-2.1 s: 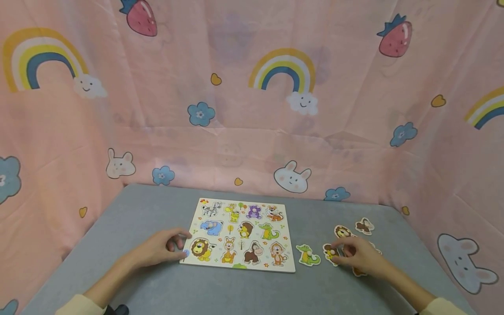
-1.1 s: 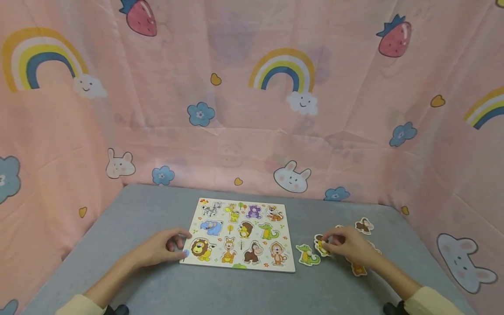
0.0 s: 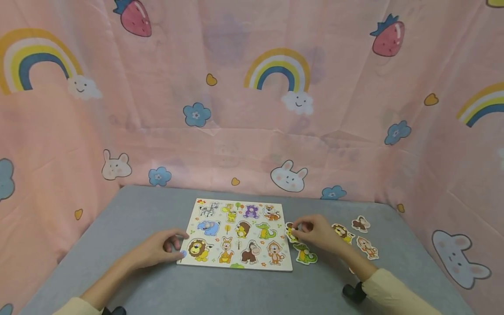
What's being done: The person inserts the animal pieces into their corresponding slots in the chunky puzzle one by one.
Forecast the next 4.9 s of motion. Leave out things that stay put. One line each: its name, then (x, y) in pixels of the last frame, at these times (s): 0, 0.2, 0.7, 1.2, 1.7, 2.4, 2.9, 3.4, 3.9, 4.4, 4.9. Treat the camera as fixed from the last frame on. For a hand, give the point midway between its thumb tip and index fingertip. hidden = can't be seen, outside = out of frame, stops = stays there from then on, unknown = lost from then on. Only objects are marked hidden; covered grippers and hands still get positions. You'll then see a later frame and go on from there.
brown and yellow hedgehog puzzle piece: (292, 232) (286, 232) (274, 232) (262, 232) (253, 232) (245, 230) stops
right hand: (298, 231) (292, 231) (280, 231) (269, 231) (261, 229) (252, 227) stops

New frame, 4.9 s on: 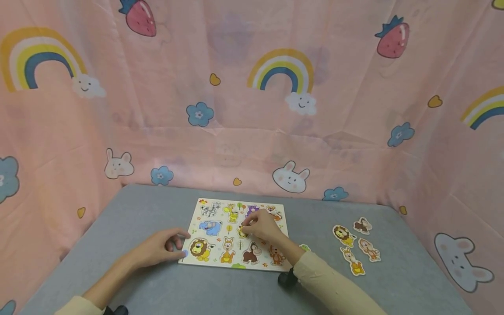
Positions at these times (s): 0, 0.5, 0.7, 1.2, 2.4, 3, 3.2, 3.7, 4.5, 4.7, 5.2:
right hand: (251, 228) (251, 227) (251, 227) (252, 227) (305, 222) (310, 241) (310, 246) (313, 253) (311, 252) (311, 249) (305, 241)

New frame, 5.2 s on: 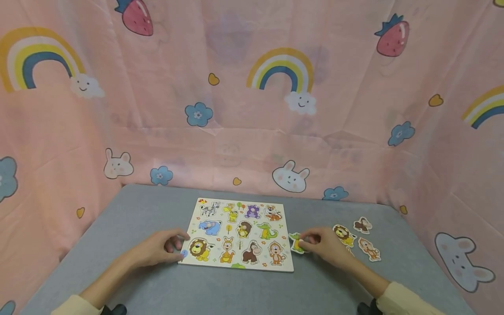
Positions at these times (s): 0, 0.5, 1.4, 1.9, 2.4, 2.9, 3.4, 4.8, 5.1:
green crocodile puzzle piece: (298, 244) (288, 232) (273, 229) (268, 230) stops
right hand: (304, 241) (294, 231) (281, 226) (275, 227) (274, 230) (273, 230) (272, 230) (280, 227) (290, 225)

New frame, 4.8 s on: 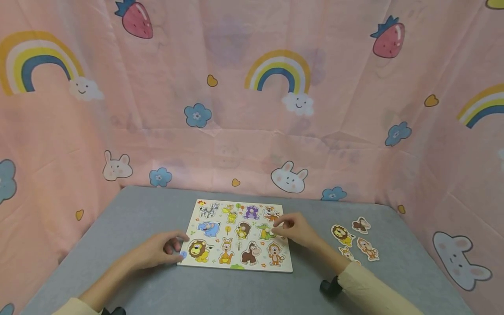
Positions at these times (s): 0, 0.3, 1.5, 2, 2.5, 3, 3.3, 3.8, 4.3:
yellow lion puzzle piece: (342, 235) (342, 235) (342, 235) (342, 235) (342, 235) (342, 234) (342, 235) (344, 229) (337, 225)
right hand: (279, 228) (289, 226) (342, 228) (356, 230) (349, 230) (347, 232) (346, 232) (349, 226) (343, 222)

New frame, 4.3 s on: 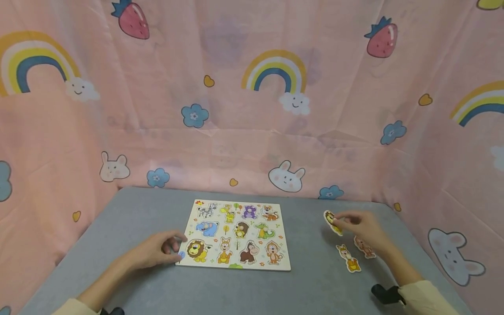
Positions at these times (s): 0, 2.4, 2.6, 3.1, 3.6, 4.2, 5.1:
yellow lion puzzle piece: (334, 223) (272, 232) (267, 233) (254, 234) (240, 234) (224, 239) (201, 245)
right hand: (340, 220) (279, 230) (275, 230) (261, 231) (247, 232) (230, 237) (208, 243)

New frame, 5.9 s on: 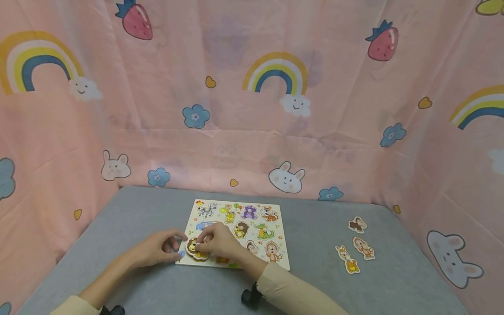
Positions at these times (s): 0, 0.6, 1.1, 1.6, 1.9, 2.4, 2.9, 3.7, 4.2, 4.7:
right hand: (204, 245) (203, 248) (203, 248) (204, 247) (204, 248) (204, 246) (214, 235) (239, 233) (265, 229) (292, 228)

